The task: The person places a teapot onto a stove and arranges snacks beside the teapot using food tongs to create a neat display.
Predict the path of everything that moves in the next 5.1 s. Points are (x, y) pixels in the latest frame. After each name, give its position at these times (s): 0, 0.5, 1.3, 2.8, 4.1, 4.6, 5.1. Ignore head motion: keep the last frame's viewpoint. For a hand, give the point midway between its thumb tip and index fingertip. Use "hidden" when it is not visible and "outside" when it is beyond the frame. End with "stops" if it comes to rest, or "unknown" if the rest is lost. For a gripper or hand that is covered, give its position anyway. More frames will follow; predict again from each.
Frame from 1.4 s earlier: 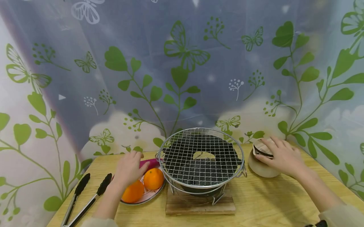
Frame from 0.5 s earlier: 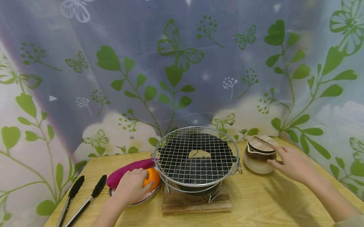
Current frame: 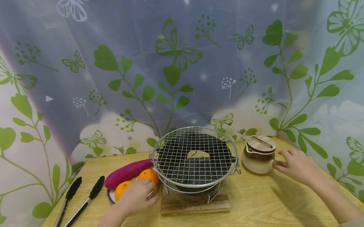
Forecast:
ceramic teapot with wooden lid: (259, 156) (259, 156) (259, 156) (260, 155) (262, 152) (260, 150) (261, 142)
left hand: (157, 191) (166, 198) (170, 203) stops

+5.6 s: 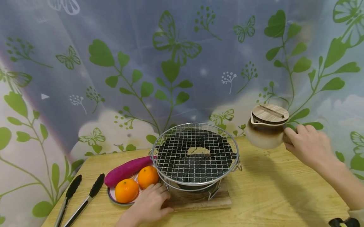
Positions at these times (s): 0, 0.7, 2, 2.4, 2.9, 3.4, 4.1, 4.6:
ceramic teapot with wooden lid: (267, 128) (263, 118) (233, 119) (223, 123) (217, 127) stops
right hand: (284, 140) (280, 130) (255, 127) (245, 130) (236, 134) stops

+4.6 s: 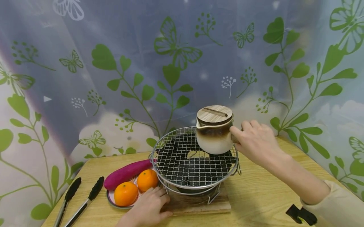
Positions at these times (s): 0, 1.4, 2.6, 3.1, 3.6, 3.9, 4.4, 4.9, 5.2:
left hand: (171, 203) (171, 203) (171, 203) (171, 203) (168, 204) (165, 201) (149, 188) (122, 179) (108, 178)
right hand: (234, 137) (235, 137) (239, 144) (239, 174) (233, 191) (228, 198) (222, 206) (218, 209) (217, 209)

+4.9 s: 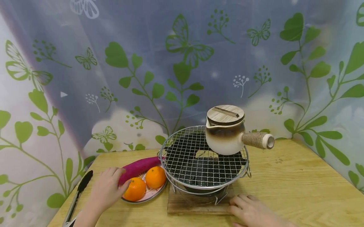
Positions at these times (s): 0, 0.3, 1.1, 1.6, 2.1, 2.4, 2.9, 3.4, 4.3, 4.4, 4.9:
black-tipped metal tongs: (76, 200) (76, 200) (76, 200) (76, 200) (76, 200) (76, 200) (76, 200) (85, 198) (85, 196) stops
left hand: (131, 174) (118, 173) (98, 180) (97, 183) (97, 191) (96, 195) (95, 196) (96, 195) (96, 193) (95, 193) (94, 190)

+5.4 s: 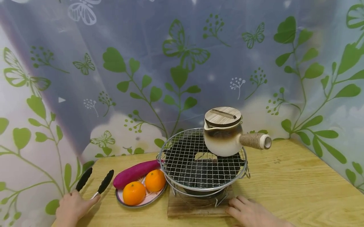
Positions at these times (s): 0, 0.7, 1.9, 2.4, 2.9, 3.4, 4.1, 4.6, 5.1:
black-tipped metal tongs: (85, 197) (86, 194) (96, 186) (103, 186) (108, 190) (112, 192) (116, 193) (119, 193) (120, 193)
left hand: (94, 192) (95, 189) (108, 181) (117, 182) (123, 183) (128, 185) (132, 187) stops

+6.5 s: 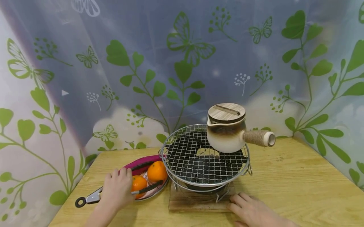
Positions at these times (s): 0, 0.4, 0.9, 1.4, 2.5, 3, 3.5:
black-tipped metal tongs: (121, 186) (116, 184) (107, 178) (99, 169) (115, 165) (124, 165) (138, 167)
orange: (158, 172) (153, 167) (146, 159) (142, 147) (164, 145) (174, 147) (188, 151)
left hand: (136, 180) (132, 177) (123, 171) (117, 161) (131, 158) (140, 159) (151, 161)

